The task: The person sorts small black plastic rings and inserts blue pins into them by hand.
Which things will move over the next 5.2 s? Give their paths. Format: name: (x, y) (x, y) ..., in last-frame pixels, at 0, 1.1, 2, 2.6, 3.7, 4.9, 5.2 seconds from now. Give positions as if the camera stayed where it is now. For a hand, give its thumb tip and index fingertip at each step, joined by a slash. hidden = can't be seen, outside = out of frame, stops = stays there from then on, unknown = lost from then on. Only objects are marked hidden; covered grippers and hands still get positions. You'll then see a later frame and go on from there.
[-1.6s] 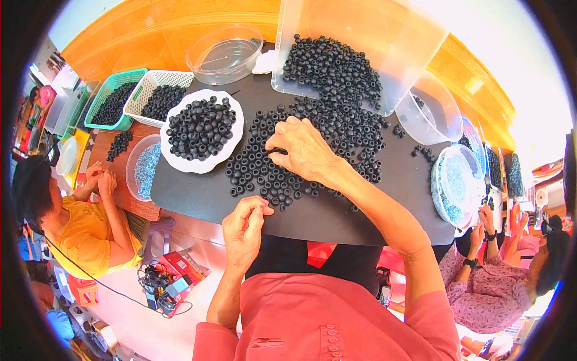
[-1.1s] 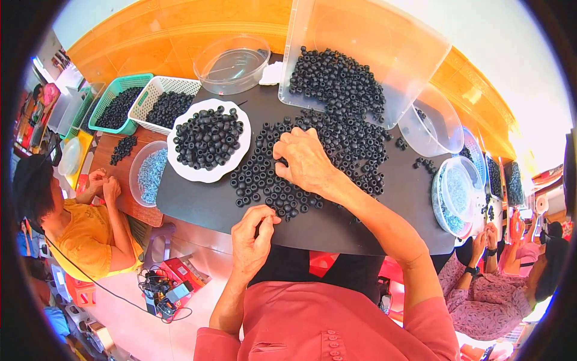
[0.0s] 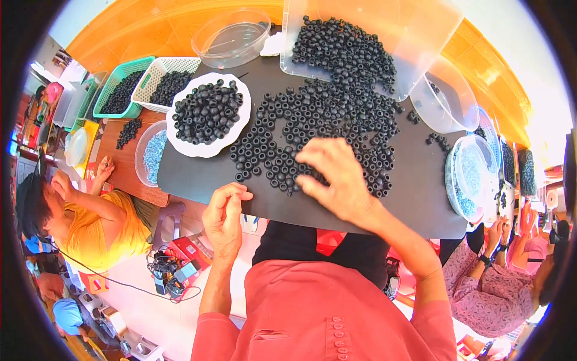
clear round plastic tub: (232, 39) (222, 43) (181, 214) (225, 267) (269, 233) stops
bunch of small black plastic rings: (279, 158) (279, 158) (279, 158) (279, 158) (279, 158) (281, 173) (275, 179)
left hand: (237, 197)/(241, 192) (186, 44)/(190, 47) (130, 214)/(140, 191) (196, 273)/(202, 263) (235, 239)/(240, 232) stops

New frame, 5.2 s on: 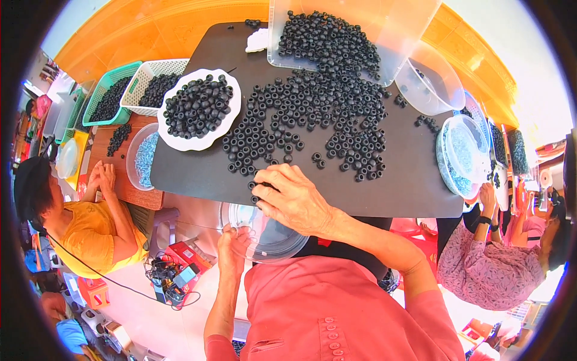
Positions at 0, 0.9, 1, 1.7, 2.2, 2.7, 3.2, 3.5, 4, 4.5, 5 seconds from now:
clear round plastic tub: (266, 227) (271, 229) (271, 229) (272, 228) (271, 229) (261, 227) (259, 229) (255, 229) (258, 237) (261, 232) (261, 232)
bunch of small black plastic rings: (267, 167) (259, 159) (258, 158) (257, 161) (259, 159) (255, 165) (243, 185) (239, 194) (241, 223) (249, 211) (250, 205)
left hand: (229, 232)/(234, 225) (234, 233)/(238, 231) (235, 233)/(238, 232) (235, 234)/(237, 233) (237, 234)/(239, 234) (222, 231)/(229, 228) (215, 224)/(222, 227) (211, 218)/(219, 219) (210, 218)/(220, 220) (216, 217)/(226, 217) (218, 214)/(228, 213)
right hand: (263, 206)/(258, 193) (241, 158)/(244, 119) (238, 157)/(241, 121) (224, 160)/(237, 126) (226, 143)/(236, 129) (238, 152)/(240, 144) (233, 186)/(233, 179) (236, 196)/(230, 188) (225, 226)/(219, 215) (268, 142)/(261, 134) (244, 175)/(243, 164)

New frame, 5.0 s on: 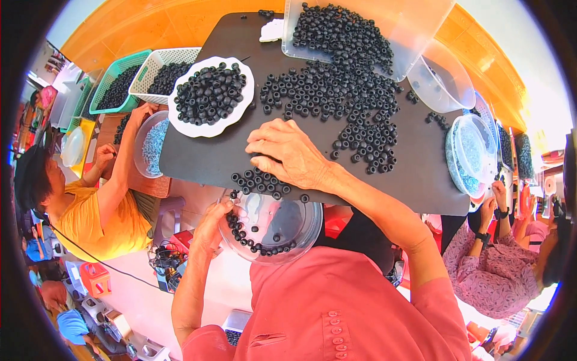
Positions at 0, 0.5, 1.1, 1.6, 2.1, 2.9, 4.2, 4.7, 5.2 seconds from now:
clear round plastic tub: (270, 222) (268, 228) (270, 222) (274, 223) (276, 226) (277, 226) (284, 226) stops
bunch of small black plastic rings: (261, 194) (259, 235) (265, 232) (271, 232) (273, 234) (274, 234) (277, 232) (276, 230) (276, 236)
left hand: (227, 203)/(236, 202) (222, 204)/(232, 198) (228, 206)/(238, 202) (235, 208)/(242, 198) (237, 207)/(246, 199) (239, 206)/(247, 196) (245, 205)/(255, 196) stops
right hand: (256, 163)/(255, 152) (236, 215)/(237, 205) (377, 170)/(379, 155) (375, 151)/(388, 133) (352, 172)/(368, 146) (307, 167)/(308, 149) (294, 156)/(289, 135) (278, 181)/(275, 170) (271, 210)/(262, 197)

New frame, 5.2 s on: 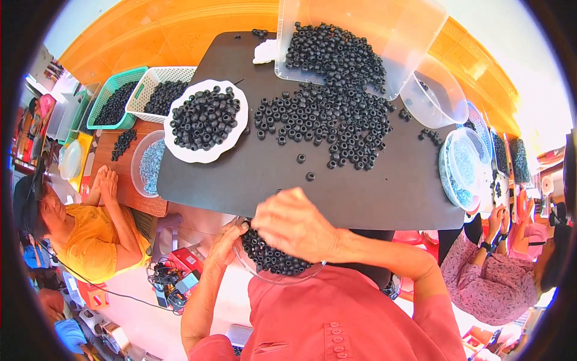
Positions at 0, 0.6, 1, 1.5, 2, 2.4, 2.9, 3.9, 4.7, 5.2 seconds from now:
clear round plastic tub: (279, 249) (283, 244) (283, 245) (278, 244) (273, 245) (260, 250) (238, 265) (215, 42) (234, 51) (246, 46)
bunch of small black plastic rings: (273, 255) (272, 250) (272, 250) (268, 250) (268, 251) (254, 256) (228, 275) (210, 49) (228, 55) (244, 47)
left hand: (245, 225)/(252, 219) (243, 227)/(253, 217) (242, 228)/(251, 218) (237, 230)/(249, 223) (235, 231)/(248, 224) (220, 241)/(232, 234) (188, 263)/(198, 244) (177, 45)/(186, 53) (198, 49)/(195, 61) (220, 61)/(212, 43)
right hand: (267, 233)/(258, 221) (247, 131)/(253, 103) (264, 126)/(265, 115) (269, 182)/(265, 172) (262, 230)/(253, 226) (266, 240)/(259, 233) (302, 183)/(297, 176) (301, 196)/(298, 194) (296, 198)/(296, 197) (327, 179)/(327, 175)

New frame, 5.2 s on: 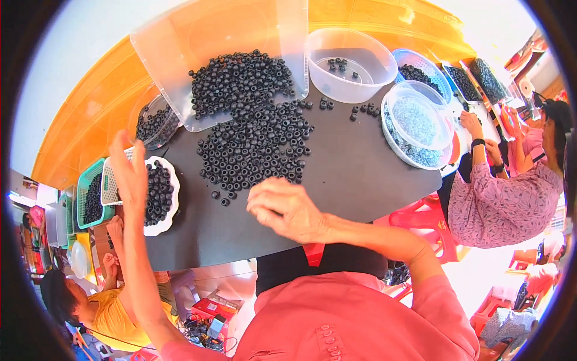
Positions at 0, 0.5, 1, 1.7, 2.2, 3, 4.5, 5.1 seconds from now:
clear round plastic tub: (419, 117) (419, 117) (419, 117) (419, 117) (419, 117) (419, 117) (417, 118) (341, 149)
left hand: (136, 149)/(125, 136) (232, 215)/(217, 198) unknown
right hand: (255, 213)/(253, 210) (236, 102)/(236, 83) (232, 115)/(231, 108) (236, 165)/(234, 146) (312, 122)/(309, 108) (271, 156)/(274, 132) (408, 146)/(409, 139) (356, 208)/(352, 195)

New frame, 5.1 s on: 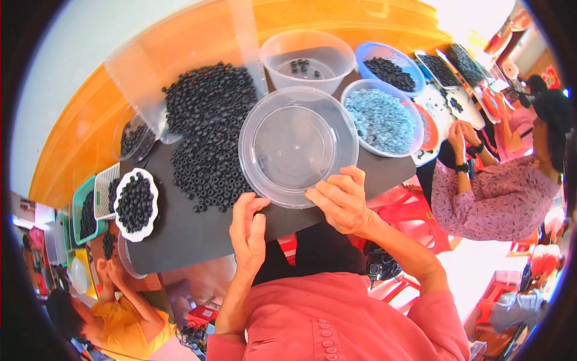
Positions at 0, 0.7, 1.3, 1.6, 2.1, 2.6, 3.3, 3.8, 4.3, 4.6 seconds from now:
clear round plastic tub: (298, 147) (224, 178) (213, 215) (204, 286) (228, 302) (217, 309) (244, 258) (261, 249) (258, 252) (257, 256)
left hand: (261, 215)/(251, 195) (207, 218)/(207, 199) (194, 256)/(194, 238) (197, 293)/(197, 280) (229, 321)/(231, 312) (221, 322)/(220, 315) (221, 274)/(224, 264) (232, 259)/(235, 252) stops
right hand: (319, 204)/(312, 191) (275, 250)/(266, 256) (285, 203)/(276, 200) (283, 197)/(275, 198) (284, 195)/(277, 196) (265, 214)/(259, 213) (273, 269)/(275, 265) (356, 218)/(357, 216) (382, 226)/(391, 225) (377, 232)/(385, 231)

